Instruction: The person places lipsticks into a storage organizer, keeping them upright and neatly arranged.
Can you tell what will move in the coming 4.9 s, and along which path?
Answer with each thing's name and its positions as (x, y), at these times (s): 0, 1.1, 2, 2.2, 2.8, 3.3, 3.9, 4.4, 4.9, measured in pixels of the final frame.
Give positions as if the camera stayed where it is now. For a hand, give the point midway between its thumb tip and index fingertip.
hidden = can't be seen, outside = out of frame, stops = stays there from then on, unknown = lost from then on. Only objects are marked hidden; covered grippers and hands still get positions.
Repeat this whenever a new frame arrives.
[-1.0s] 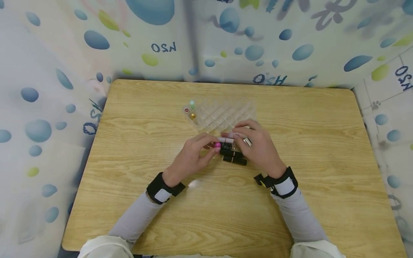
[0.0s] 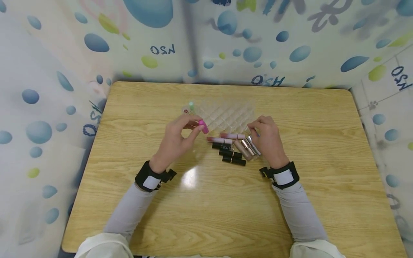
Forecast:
bright pink lipstick: (203, 127) (198, 107) (198, 97) (198, 96) (198, 97) (198, 100) (199, 101) stops
left hand: (199, 125) (194, 104) (193, 93) (193, 91) (193, 93) (194, 96) (196, 100) stops

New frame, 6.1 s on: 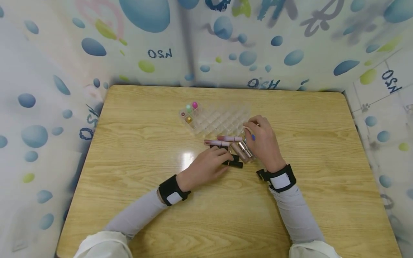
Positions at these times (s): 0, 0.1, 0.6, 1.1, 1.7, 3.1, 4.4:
black lipstick with gold band: (233, 164) (233, 164) (231, 166) (225, 161) (220, 152) (220, 150) (210, 140)
left hand: (227, 164) (227, 165) (223, 166) (217, 163) (213, 155) (218, 151) (209, 142)
right hand: (240, 128) (238, 129) (227, 143) (225, 151) (223, 152) (218, 151) (241, 130)

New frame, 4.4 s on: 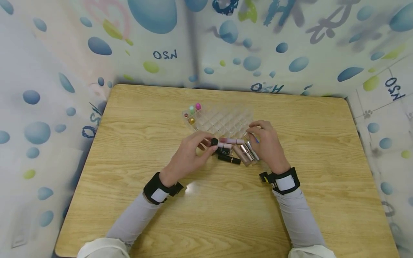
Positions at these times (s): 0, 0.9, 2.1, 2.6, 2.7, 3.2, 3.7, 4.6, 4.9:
black lipstick with gold band: (214, 142) (197, 115) (198, 110) (197, 112) stops
left hand: (212, 143) (192, 111) (194, 107) (194, 111) (194, 112) (195, 113) (195, 114) (194, 112) (196, 116)

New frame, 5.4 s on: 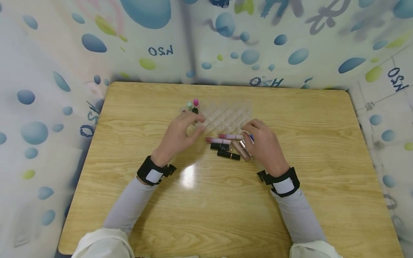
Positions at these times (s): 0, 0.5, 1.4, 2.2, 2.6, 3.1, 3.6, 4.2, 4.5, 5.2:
black lipstick with gold band and white end label: (228, 155) (228, 155) (227, 158) (220, 153) (220, 152) (221, 153) (222, 154) (222, 151) (221, 146) (207, 133)
left hand: (201, 125) (210, 139) (220, 156) (214, 156) (214, 155) (216, 155) (221, 155) (222, 152) (219, 145) (205, 133)
right hand: (239, 131) (227, 152) (225, 162) (229, 155) (229, 154) (225, 153) (223, 152) (223, 150) (230, 139) (243, 127)

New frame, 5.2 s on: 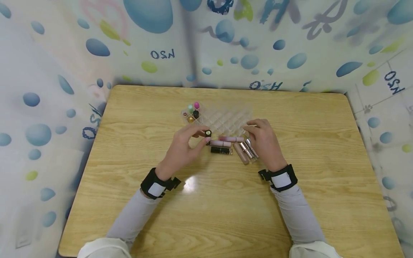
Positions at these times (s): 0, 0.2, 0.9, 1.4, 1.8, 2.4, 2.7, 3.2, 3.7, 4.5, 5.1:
black lipstick with gold band and white end label: (208, 134) (202, 130) (194, 119) (195, 120) (196, 122) stops
left hand: (206, 135) (200, 128) (191, 117) (190, 119) (192, 122) (191, 124) (191, 124) (191, 124) (200, 130) (213, 145) (214, 153)
right hand: (243, 129) (243, 129) (243, 129) (243, 129) (243, 129) (243, 129) (244, 129) (243, 129) (244, 129) (230, 140) (223, 151)

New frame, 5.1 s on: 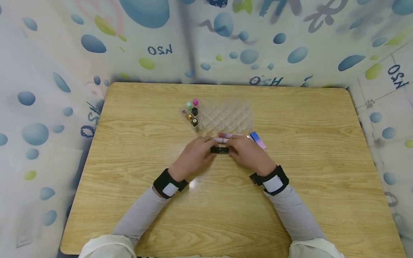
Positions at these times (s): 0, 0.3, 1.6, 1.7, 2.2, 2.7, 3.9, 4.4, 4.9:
black patterned lipstick: (220, 150) (219, 151) (220, 149) (220, 149) (219, 148) (220, 141) (203, 116) (200, 108) (200, 103)
left hand: (213, 151) (213, 152) (220, 148) (221, 147) (224, 144) (220, 141) (199, 115) (196, 106) (196, 101)
right hand: (222, 148) (225, 151) (221, 146) (221, 146) (221, 145) (228, 135) (239, 127) stops

